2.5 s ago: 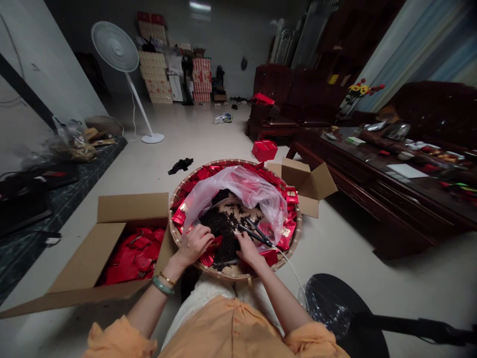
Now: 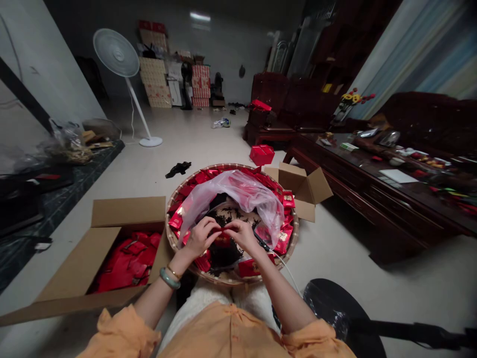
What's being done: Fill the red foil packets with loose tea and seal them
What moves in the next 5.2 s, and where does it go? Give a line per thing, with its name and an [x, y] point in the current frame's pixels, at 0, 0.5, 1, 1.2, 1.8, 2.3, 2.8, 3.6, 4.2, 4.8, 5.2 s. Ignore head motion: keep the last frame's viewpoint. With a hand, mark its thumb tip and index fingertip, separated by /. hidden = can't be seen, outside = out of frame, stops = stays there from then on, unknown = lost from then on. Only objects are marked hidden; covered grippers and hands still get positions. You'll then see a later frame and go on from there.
red foil tea packet: [221, 240] [221, 248] [219, 233] [221, 239] [224, 245] [216, 240] [217, 240] [217, 238] [218, 241] [211, 242] [213, 241]
left hand: [219, 231]/[220, 226] [222, 227]/[220, 230] [223, 245]/[222, 232] [222, 250]/[225, 237] [224, 259]/[224, 248] [219, 250]/[218, 240] [222, 248]/[221, 238] [222, 245]/[219, 236] [221, 246]/[218, 238] [218, 242]/[216, 233] [218, 241]/[218, 235]
right hand: [226, 231]/[223, 229] [223, 229]/[225, 231] [230, 222]/[225, 222] [234, 227]/[226, 231] [230, 245]/[228, 247] [227, 232]/[224, 232] [226, 230]/[222, 229] [222, 240]/[223, 234] [232, 234]/[229, 234] [230, 222]/[227, 217] [219, 241]/[221, 240]

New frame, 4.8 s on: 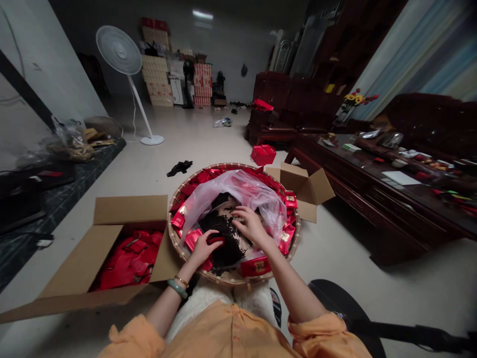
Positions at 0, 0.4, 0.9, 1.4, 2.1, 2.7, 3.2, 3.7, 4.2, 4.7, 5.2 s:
red foil tea packet: [214, 242] [216, 241] [222, 252] [222, 255] [226, 250] [226, 252] [222, 247] [224, 252] stops
black corded handheld heat sealer: hidden [263, 242] [263, 242] [263, 242] [263, 242] [263, 242] [255, 235] [245, 233] stops
left hand: [221, 242]/[219, 233] [220, 240]/[221, 235] [223, 230]/[223, 238] [233, 241]/[232, 242] [227, 236]/[224, 237] [236, 249]/[233, 244] [231, 246]/[228, 241] [235, 249]/[232, 243] [232, 242]/[231, 244] [228, 237]/[234, 242] [223, 235]/[235, 250]
right hand: [233, 221]/[230, 217] [221, 240]/[223, 239] [225, 229]/[224, 225] [221, 225]/[228, 229] [225, 219]/[232, 231] [228, 217]/[231, 229] [247, 232]/[250, 223] [231, 231]/[229, 232] stops

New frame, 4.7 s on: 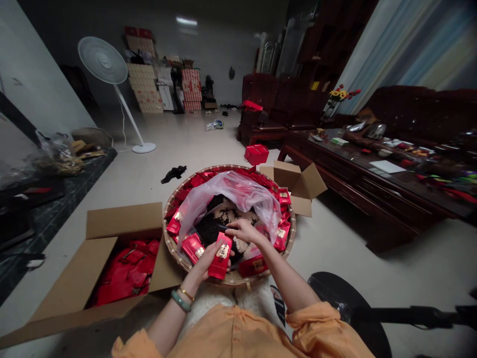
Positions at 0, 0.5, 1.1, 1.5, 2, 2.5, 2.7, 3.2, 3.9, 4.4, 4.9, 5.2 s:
red foil tea packet: [193, 248] [193, 248] [193, 248] [193, 248] [193, 248] [193, 248] [193, 248] [193, 248] [193, 248] [195, 257] [196, 255] [198, 257]
black corded handheld heat sealer: [238, 233] [238, 233] [239, 233] [239, 234] [239, 232] [245, 233] [245, 234] [247, 235] stops
left hand: [224, 238]/[230, 244] [219, 237]/[232, 251] [218, 237]/[232, 253] [217, 237]/[232, 254] [216, 236]/[231, 251] [216, 237]/[232, 252] [219, 238]/[234, 252] [219, 243]/[231, 253] [198, 241]/[200, 237] [193, 251]/[191, 238] [191, 245]/[194, 231] [195, 244]/[198, 229]
right hand: [226, 232]/[227, 236] [226, 233]/[226, 236] [226, 233]/[226, 237] [226, 234]/[227, 238] [227, 230]/[225, 227] [241, 225]/[242, 223] [224, 229]/[228, 232] [226, 229]/[233, 237] [261, 194]/[264, 191] [222, 247]/[218, 245] [220, 256]/[214, 246] [209, 249]/[207, 236]

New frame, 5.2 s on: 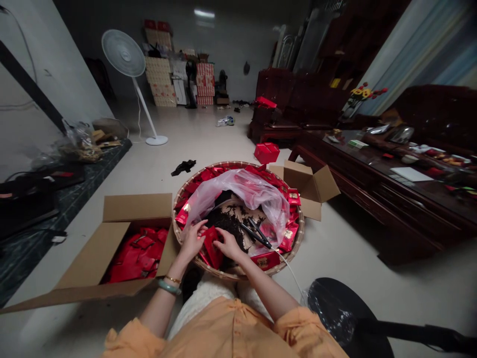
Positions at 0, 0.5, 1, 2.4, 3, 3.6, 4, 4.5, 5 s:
red foil tea packet: [212, 247] [208, 246] [217, 240] [223, 239] [226, 237] [227, 235] [223, 237] [218, 240] [221, 242]
left hand: [202, 236]/[206, 222] [200, 233]/[205, 223] [216, 234]/[220, 231] [218, 234]/[224, 227] [219, 233]/[224, 226] [221, 232]/[223, 228] [220, 232]/[221, 230] [218, 232]/[219, 232] [219, 233]/[222, 234]
right hand: [216, 242]/[214, 230] [216, 237]/[215, 236] [222, 229]/[224, 215] [227, 227]/[225, 223] [229, 226]/[226, 225] [228, 228]/[226, 228] [227, 229]/[224, 229] [226, 231]/[225, 227] [226, 234]/[227, 232]

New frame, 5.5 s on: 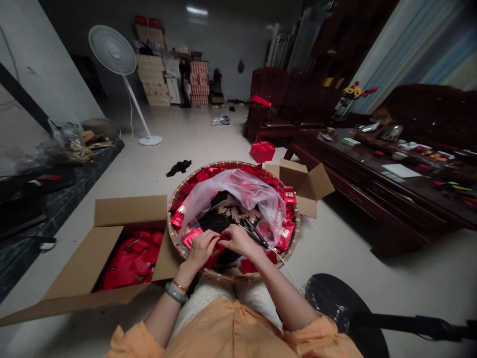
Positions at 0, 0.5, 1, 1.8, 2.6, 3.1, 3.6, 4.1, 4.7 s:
red foil tea packet: [215, 250] [214, 250] [219, 238] [222, 225] [225, 232] [222, 233] [211, 227] stops
left hand: [217, 237]/[220, 239] [220, 235]/[221, 238] [222, 228]/[221, 230] [207, 211]/[213, 212] [224, 240]/[229, 223] [221, 240]/[224, 227] [212, 231]/[210, 224] stops
right hand: [220, 242]/[220, 239] [220, 239]/[222, 244] [222, 233]/[223, 239] [234, 218]/[226, 221] [232, 217]/[220, 226] [230, 217]/[222, 231] [227, 257]/[232, 231] [223, 254]/[221, 233] [228, 251]/[223, 238]

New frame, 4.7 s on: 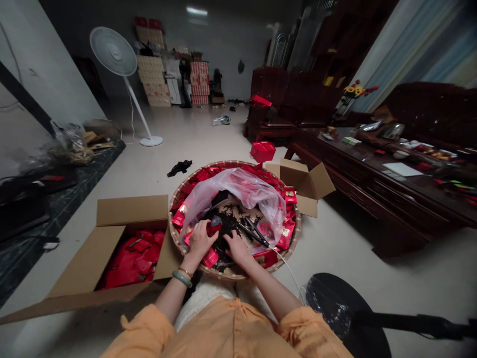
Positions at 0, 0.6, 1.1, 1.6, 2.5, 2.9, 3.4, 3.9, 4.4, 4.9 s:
red foil tea packet: [212, 228] [215, 229] [219, 229] [225, 228] [223, 227] stops
left hand: [216, 230]/[212, 223] [218, 231]/[213, 223] [223, 232]/[218, 223] [228, 231]/[224, 222] [226, 231]/[222, 219] stops
right hand: [229, 250]/[224, 237] [242, 221]/[238, 221] [248, 214]/[245, 212] [243, 205]/[238, 205] [232, 219]/[227, 212] [238, 223]/[231, 211] [230, 224]/[224, 217] [236, 225]/[230, 220] [236, 225]/[230, 217] [232, 225]/[226, 218]

